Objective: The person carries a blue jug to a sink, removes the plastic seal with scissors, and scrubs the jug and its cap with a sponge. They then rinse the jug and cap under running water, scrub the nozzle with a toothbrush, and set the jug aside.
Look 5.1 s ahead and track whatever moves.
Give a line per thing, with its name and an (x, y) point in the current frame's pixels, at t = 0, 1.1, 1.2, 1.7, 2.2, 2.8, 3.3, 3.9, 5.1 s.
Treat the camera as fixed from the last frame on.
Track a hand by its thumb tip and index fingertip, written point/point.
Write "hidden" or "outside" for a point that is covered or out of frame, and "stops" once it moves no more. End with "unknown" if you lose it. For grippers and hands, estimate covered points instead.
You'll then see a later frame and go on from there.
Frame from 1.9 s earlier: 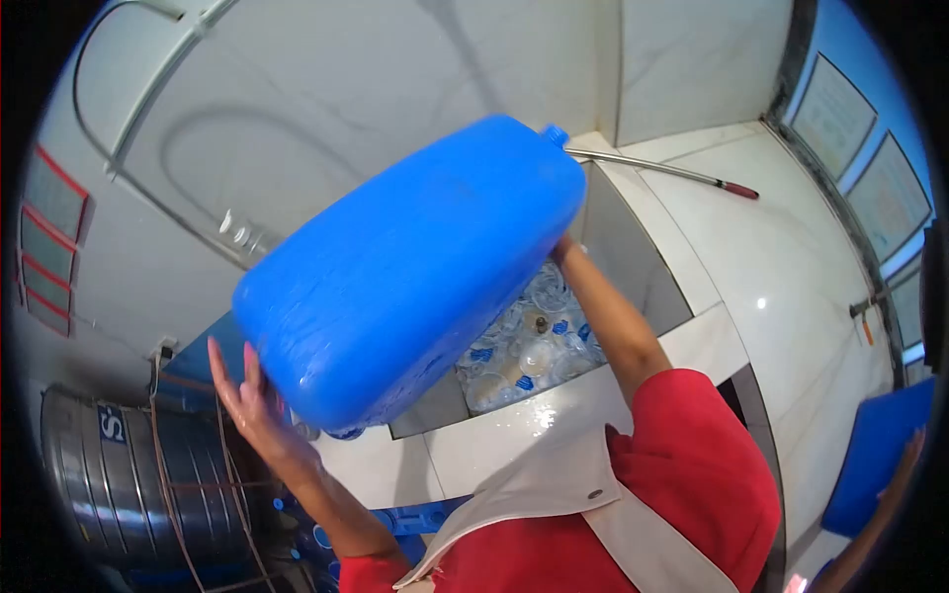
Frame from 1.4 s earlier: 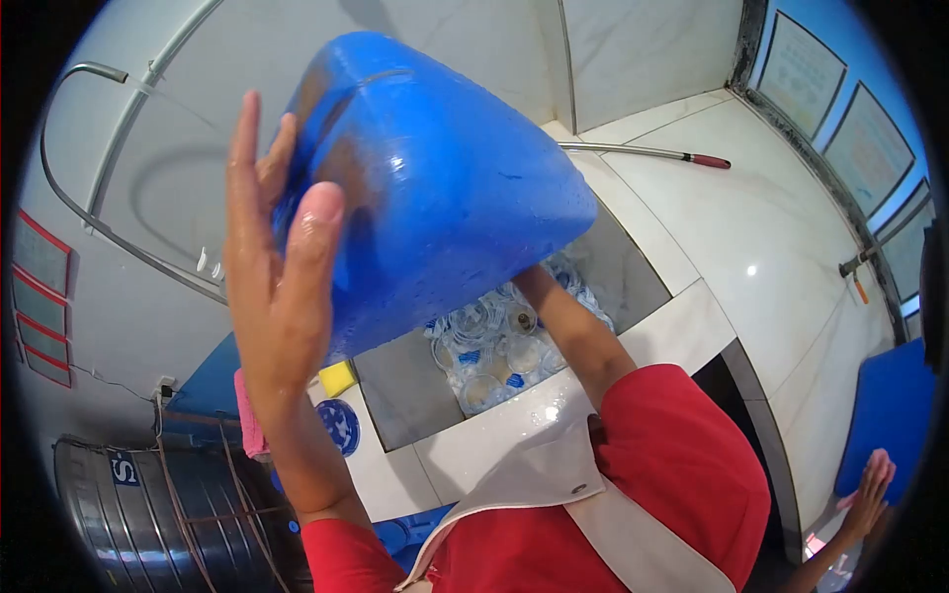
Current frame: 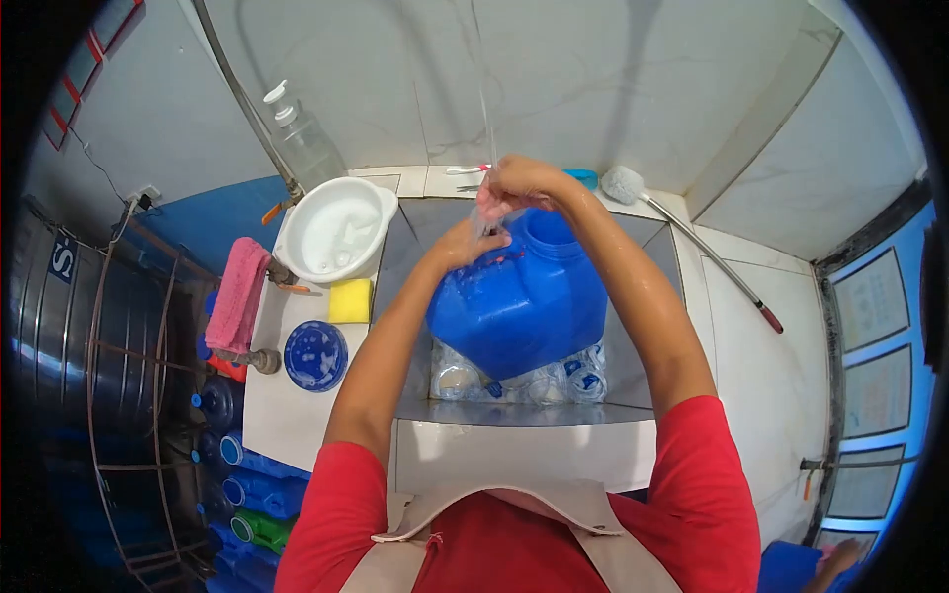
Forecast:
blue plastic jug: (519, 301) (506, 311) (507, 309) (503, 321) (519, 305) (513, 309) (505, 319) (497, 312) (454, 270)
left hand: (511, 238)/(508, 240) (490, 270)/(484, 285) (488, 264)/(485, 286) (463, 318)/(483, 301) (487, 272)/(517, 251) (478, 283)/(493, 265) (485, 298)/(467, 301) (496, 268)/(481, 272) (406, 330)/(421, 339)
right hand: (486, 190)/(483, 201) (492, 188)/(491, 202) (493, 188)/(493, 201) (486, 192)/(484, 202) (486, 189)/(480, 201) (484, 185)/(477, 194) (492, 197)/(492, 206) (483, 187)/(479, 195) (442, 169)/(423, 107)

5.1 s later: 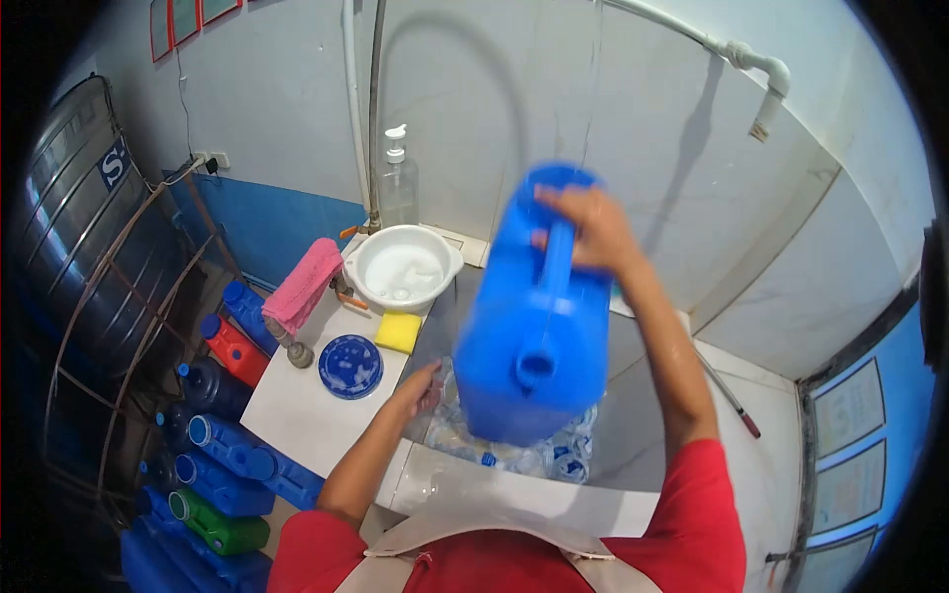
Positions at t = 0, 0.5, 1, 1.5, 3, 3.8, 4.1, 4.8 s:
blue plastic jug: (534, 311) (431, 295) (438, 296) (455, 290) (627, 354) (593, 377) (544, 376) (542, 361)
left hand: (442, 369)/(450, 381) (276, 391)/(315, 389) (284, 398)/(318, 391) (293, 389)/(318, 381) (668, 370)/(667, 272) (587, 341)/(584, 307) (535, 356)/(527, 335) (560, 313)/(545, 295)
right hand: (546, 241)/(546, 196) (551, 149)/(568, 147) (543, 159)/(567, 159) (559, 162)/(576, 166) (624, 358)/(616, 348) (619, 343)/(638, 318) (552, 337)/(561, 304) (543, 261)/(538, 273)

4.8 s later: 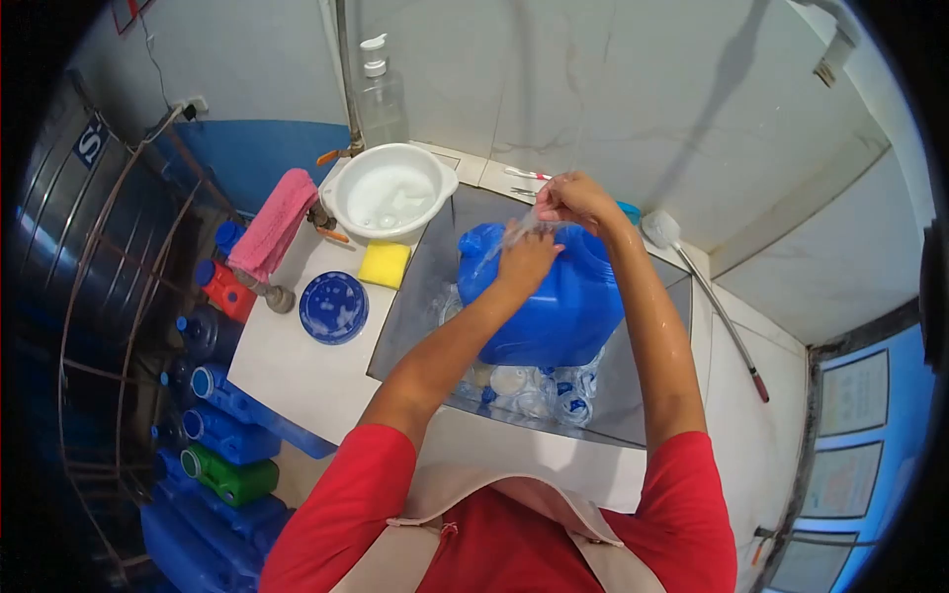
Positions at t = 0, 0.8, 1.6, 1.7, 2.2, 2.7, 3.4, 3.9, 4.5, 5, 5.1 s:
blue plastic jug: (546, 301) (521, 325) (416, 312) (418, 307) (427, 302) (416, 301) (435, 293) (546, 321) stops
teal scrub brush: (629, 212) (617, 210) hidden hidden hidden hidden (600, 225) (621, 218) stops
left hand: (569, 246)/(552, 224) (507, 321)/(505, 303) (291, 385)/(289, 379) (297, 380)/(294, 373) (310, 371)/(308, 360) (298, 367)/(298, 363) (321, 344)/(324, 333) (507, 316)/(512, 277) (542, 244)/(530, 245) (456, 300)/(468, 306) (439, 316)/(450, 323)
right hand: (550, 185)/(543, 198) (624, 216)/(624, 202) (555, 255)/(538, 260) (572, 212)/(554, 220) (563, 259)/(548, 261) (544, 314)/(539, 290) (607, 232)/(609, 234) (595, 186)/(588, 184) (552, 211)/(545, 210) (544, 286)/(547, 249) (548, 271)/(552, 231)

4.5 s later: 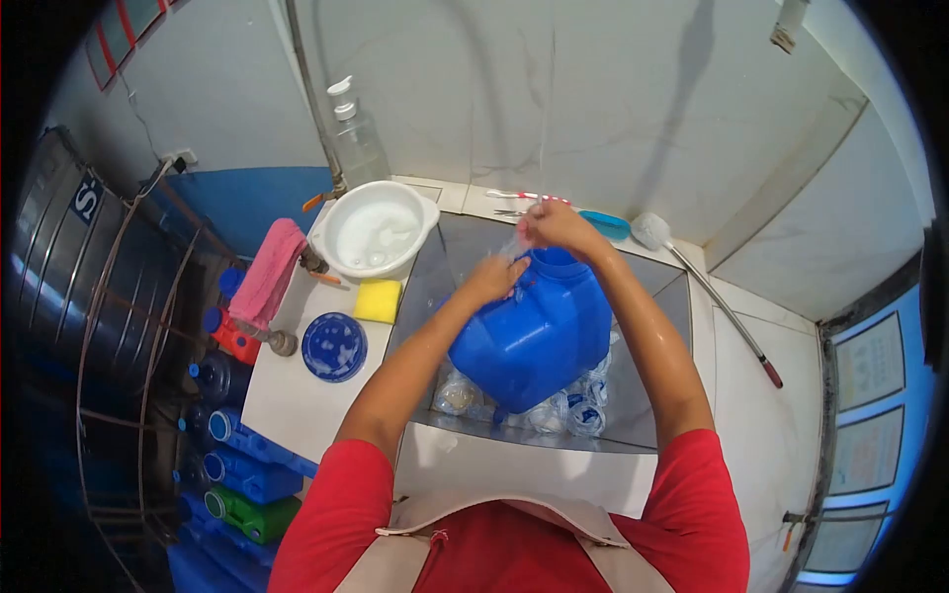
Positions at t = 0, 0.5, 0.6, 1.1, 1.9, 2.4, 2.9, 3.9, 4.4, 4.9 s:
blue plastic jug: (534, 332) (539, 338) (534, 337) (467, 285) (546, 302) (645, 277) (567, 353) (591, 399) stops
large dark blue lid: (334, 347) (334, 347) (334, 347) (334, 347) (334, 347) (341, 347) (340, 343) (424, 285) (521, 274) (513, 274)
left hand: (526, 264)/(516, 266) (447, 330)/(461, 333) (435, 346)/(447, 351) (364, 388)/(398, 384) (343, 330)/(392, 253) (368, 357)/(334, 308) (368, 369)/(336, 310) (428, 281)/(413, 247) (501, 238)/(534, 255) (487, 247)/(520, 247)
right hand: (530, 231)/(523, 231) (530, 307)/(529, 270) (531, 292)/(529, 252) (489, 107)/(514, 97) (562, 308)/(562, 294) (581, 329)/(591, 310) (686, 339)/(707, 323) (561, 245)/(557, 258) (525, 232)/(526, 231) (528, 229)/(527, 236)

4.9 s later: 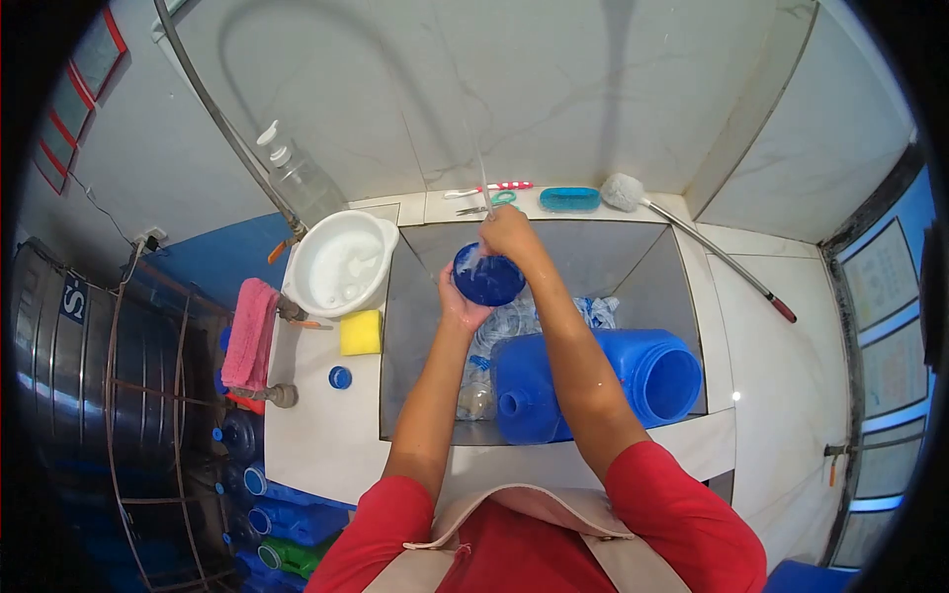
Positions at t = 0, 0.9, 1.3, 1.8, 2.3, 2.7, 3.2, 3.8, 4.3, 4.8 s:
large dark blue lid: (488, 274) (466, 275) (504, 275) (494, 266) (472, 260) (510, 268) (500, 271) (469, 261) (507, 236) (496, 273)
left hand: (452, 256)/(486, 247) (454, 293)/(462, 284) (490, 251)/(493, 246) (485, 264)/(490, 257) (474, 279)/(483, 278) (491, 248)/(496, 249) (487, 269)/(494, 258) (482, 268)/(493, 269) (477, 231)/(487, 237) (363, 356)/(352, 348)
right hand: (488, 227)/(489, 234) (489, 229)/(489, 231) (488, 222)/(490, 229) (489, 218)/(489, 227) (488, 218)/(489, 225) (490, 216)/(491, 225) (488, 217)/(489, 224) (487, 216)/(487, 223) (488, 264)/(490, 247) (485, 264)/(481, 258)

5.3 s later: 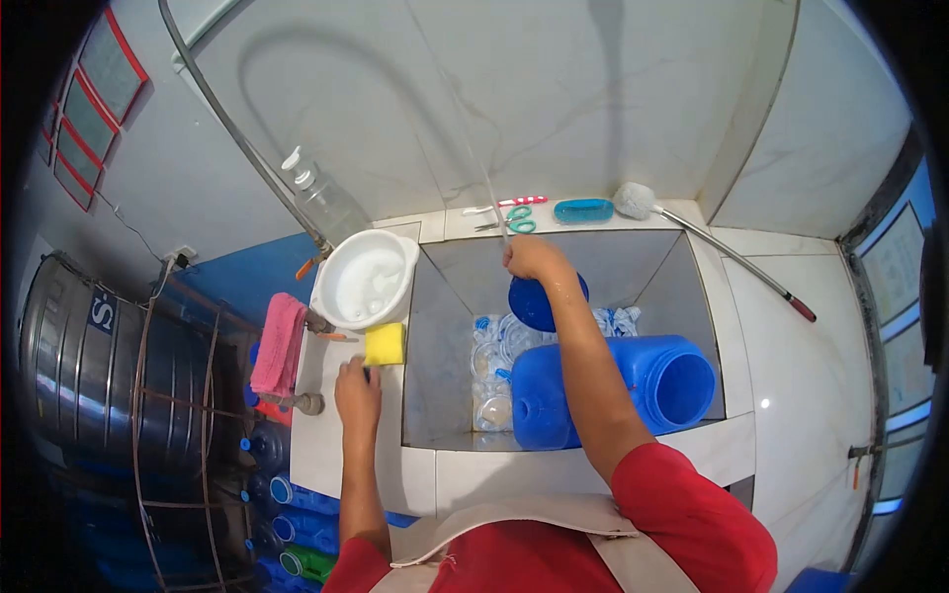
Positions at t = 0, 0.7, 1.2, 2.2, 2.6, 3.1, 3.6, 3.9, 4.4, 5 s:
blue plastic jug: (615, 390) (615, 390) (615, 390) (615, 390) (615, 390) (615, 390) (615, 390) (590, 391) (574, 377) (567, 361)
large dark blue lid: (544, 299) (549, 298) (545, 296) (516, 285) (522, 299) (512, 295) (527, 298) (609, 273) (644, 363) (627, 330)
small blue cap: (366, 372) hidden hidden (476, 337) (512, 416) (529, 420) (502, 437) (483, 450) stops
left hand: (381, 367)/(368, 355) (535, 264)/(541, 259) (528, 254)/(533, 249) (479, 316)/(481, 332) (529, 406)/(514, 402) (522, 417)/(516, 391) (569, 429)/(574, 404) (568, 417)/(575, 393) (582, 388)/(570, 369) (567, 361)/(554, 343)
right hand: (518, 263)/(513, 262) (524, 269)/(513, 259) (514, 268)/(506, 262) (522, 289)/(519, 285) (503, 273)/(513, 266) (507, 306)/(509, 294) (515, 290)/(521, 274) (594, 251)/(591, 234) (650, 341)/(651, 311) (626, 307)/(654, 292)

